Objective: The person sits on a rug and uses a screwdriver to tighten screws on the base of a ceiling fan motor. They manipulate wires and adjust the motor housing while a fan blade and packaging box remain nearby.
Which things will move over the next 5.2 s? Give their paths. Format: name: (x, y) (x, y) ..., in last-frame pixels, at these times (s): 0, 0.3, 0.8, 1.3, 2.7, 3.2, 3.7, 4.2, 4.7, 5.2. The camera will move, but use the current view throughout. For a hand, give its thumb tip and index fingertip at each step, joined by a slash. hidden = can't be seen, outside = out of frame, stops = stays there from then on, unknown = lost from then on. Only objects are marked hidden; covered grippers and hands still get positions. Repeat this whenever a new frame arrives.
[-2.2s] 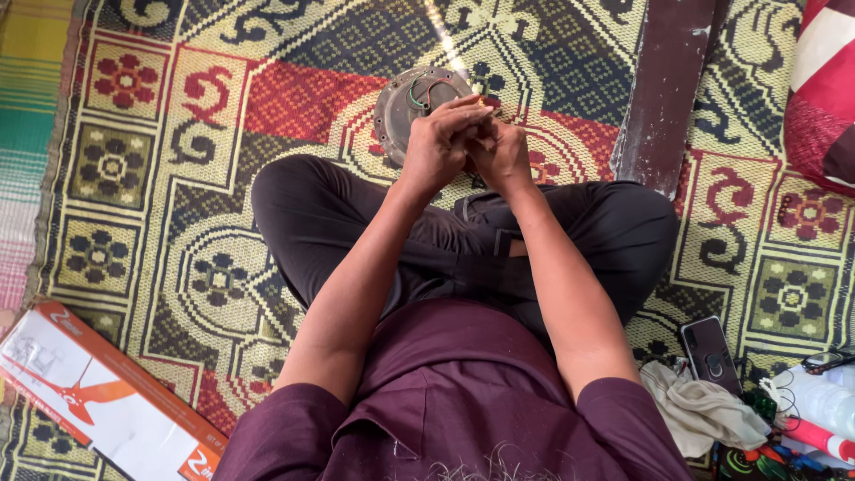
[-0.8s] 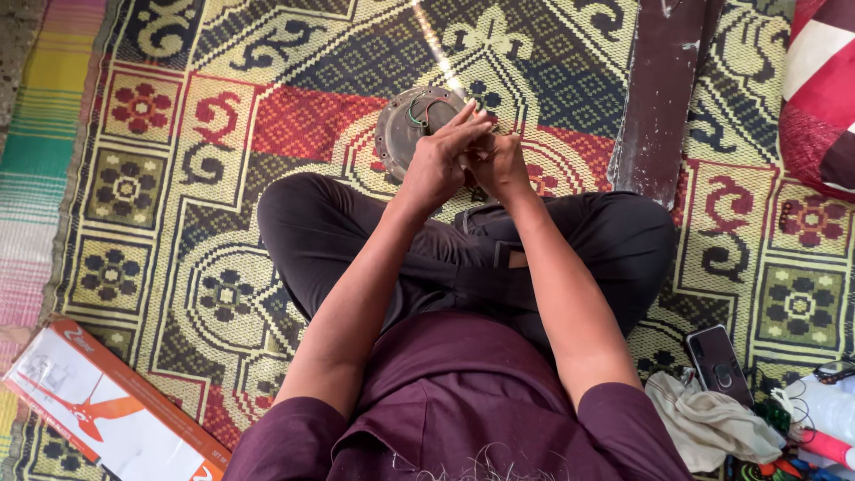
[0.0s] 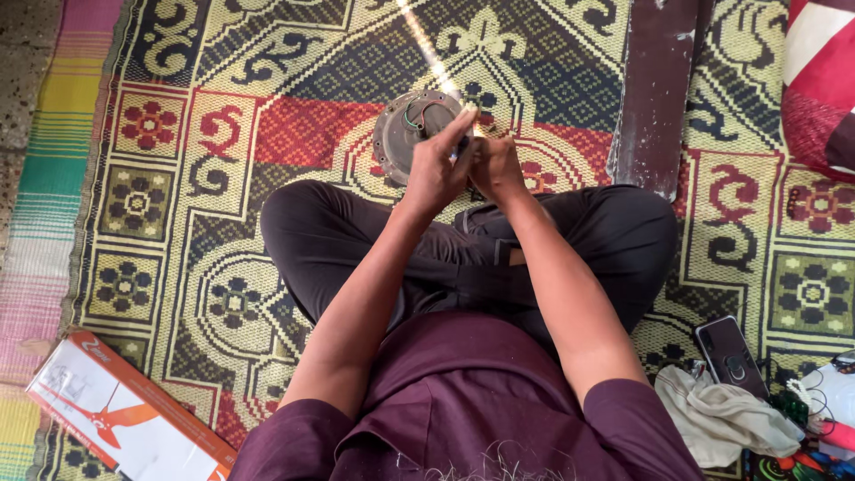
blue-handled screwdriver: (472, 139) (470, 142) (467, 142) (473, 138) (383, 108) (404, 140) (389, 198) stops
small metal screw: hidden hidden hidden hidden hidden (491, 160) (481, 151) (470, 160) (471, 160) (487, 151)
left hand: (471, 144)/(473, 111) (463, 144)/(467, 127) (465, 141)/(466, 124) (462, 151)/(475, 127) (374, 107)/(364, 83) (410, 140)/(395, 123) (426, 166)/(415, 143) (434, 177)/(414, 143) (438, 181)/(411, 141) (431, 176)/(414, 136)
right hand: (463, 142)/(468, 156) (457, 143)/(464, 143) (454, 139)/(458, 145) (462, 146)/(461, 140) (487, 189)/(480, 183) (496, 164)/(496, 162) (480, 155)/(481, 148) (472, 162)/(473, 155) (474, 163)/(476, 154) (491, 155)/(491, 149)

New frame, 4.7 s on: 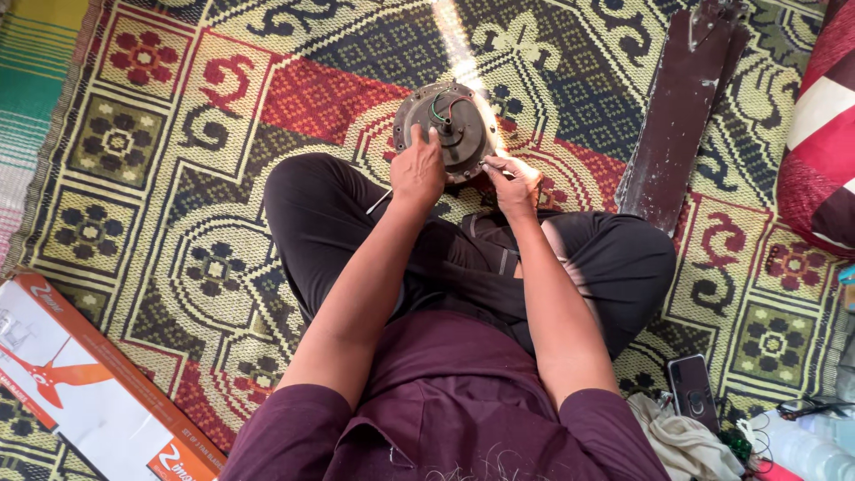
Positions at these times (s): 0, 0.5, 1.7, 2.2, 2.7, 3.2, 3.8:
blue-handled screwdriver: (394, 188) (397, 188) (382, 180) (380, 181) (415, 110) (395, 184) (401, 193)
small metal screw: (484, 163) (499, 156) hidden hidden hidden hidden hidden
left hand: (448, 178)/(428, 131) (442, 171)/(432, 127) (432, 177)/(440, 135) (428, 173)/(437, 134) (426, 83)/(418, 57) (404, 158)/(420, 136) (408, 172)/(429, 147)
right hand: (486, 167)/(489, 158) (503, 161)/(504, 155) (472, 201)/(473, 198) (475, 200)/(481, 193) (556, 161)/(562, 165) (508, 202)/(516, 201) (499, 205)/(508, 201)

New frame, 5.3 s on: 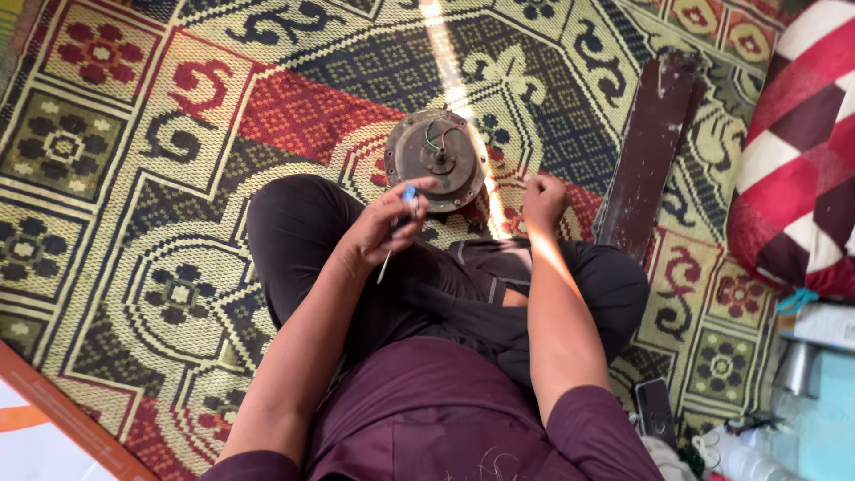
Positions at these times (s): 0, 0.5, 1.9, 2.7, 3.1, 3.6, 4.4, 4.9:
blue-handled screwdriver: (401, 220) (446, 189) (438, 200) (433, 213) (428, 216) (385, 183) (390, 180) (394, 183)
small metal screw: hidden (489, 185) (473, 200) (470, 205) (460, 209) (495, 187) (481, 182) (464, 177)
left hand: (414, 202)/(429, 182) (483, 188)/(484, 186) (466, 194)/(466, 199) (458, 201)/(458, 205) (451, 206)/(451, 209) (399, 157)/(407, 154) (402, 154)/(414, 158) (406, 156)/(420, 164)
right hand: (533, 174)/(531, 176) (491, 183)/(492, 180) (475, 207)/(481, 198) (469, 211)/(480, 200) (467, 219)/(473, 208) (496, 193)/(498, 183) (481, 188)/(483, 181) (465, 183)/(465, 170)

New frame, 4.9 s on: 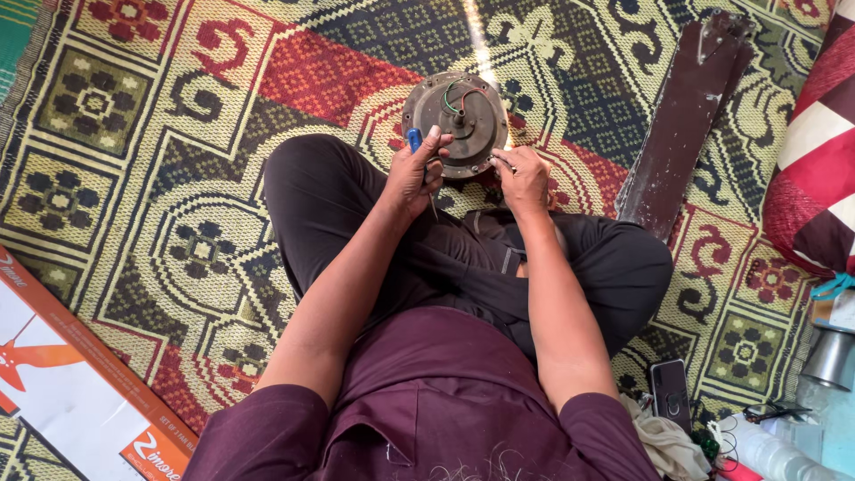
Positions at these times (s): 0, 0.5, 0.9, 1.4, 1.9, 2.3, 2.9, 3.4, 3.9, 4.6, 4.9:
blue-handled screwdriver: (421, 159) (422, 146) (424, 140) (422, 139) (425, 142) (424, 142) (433, 143) (508, 105) (534, 132) (521, 126) (517, 130)
left hand: (434, 131)/(448, 140) (444, 129)/(435, 129) (440, 126)/(426, 125) (442, 123)/(429, 137) (446, 125)/(432, 142) (444, 126)/(431, 146) (449, 136)/(446, 143) (501, 116)/(505, 100) (524, 150)/(522, 137) (513, 147)/(514, 131) (512, 148)/(512, 129)
right hand: (493, 162)/(494, 149) (497, 163)/(489, 154) (491, 160)/(490, 157) (490, 160)/(490, 150) (485, 159)/(497, 160) (479, 162)/(497, 159) (477, 153)/(504, 171) (511, 124)/(507, 106) (532, 132)/(543, 124) (519, 129)/(532, 113) (515, 133)/(529, 114)

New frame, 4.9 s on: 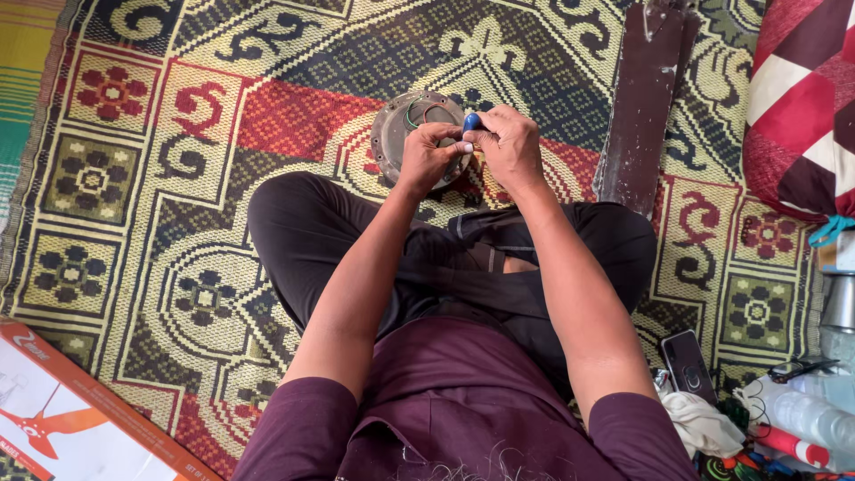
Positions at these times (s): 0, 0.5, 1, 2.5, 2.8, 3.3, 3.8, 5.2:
left hand: (471, 149)/(467, 132) (471, 149)/(464, 132) (472, 149)/(466, 133) (471, 145)/(465, 129) (463, 142)/(467, 125) (480, 149)/(480, 147) (467, 143)/(472, 128) (456, 141)/(454, 125)

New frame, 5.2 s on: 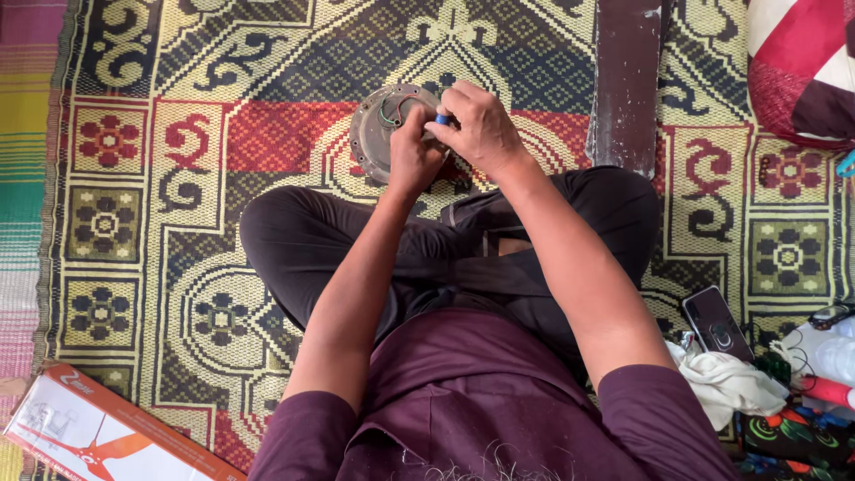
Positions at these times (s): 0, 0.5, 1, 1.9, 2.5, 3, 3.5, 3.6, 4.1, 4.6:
left hand: (438, 135)/(434, 119) (441, 140)/(446, 124) (450, 135)/(448, 121) (442, 135)/(442, 124) (444, 130)/(444, 111) (454, 141)/(456, 124) (457, 139)/(455, 125) (458, 140)/(458, 132) (443, 138)/(440, 98) (445, 134)/(448, 129)
right hand: (431, 128)/(448, 114) (440, 122)/(438, 105) (435, 125)/(459, 113) (440, 125)/(431, 108) (434, 129)/(452, 110) (444, 127)/(460, 117) (442, 133)/(442, 113) (449, 123)/(442, 113) (439, 124)/(444, 109) (443, 132)/(438, 109)

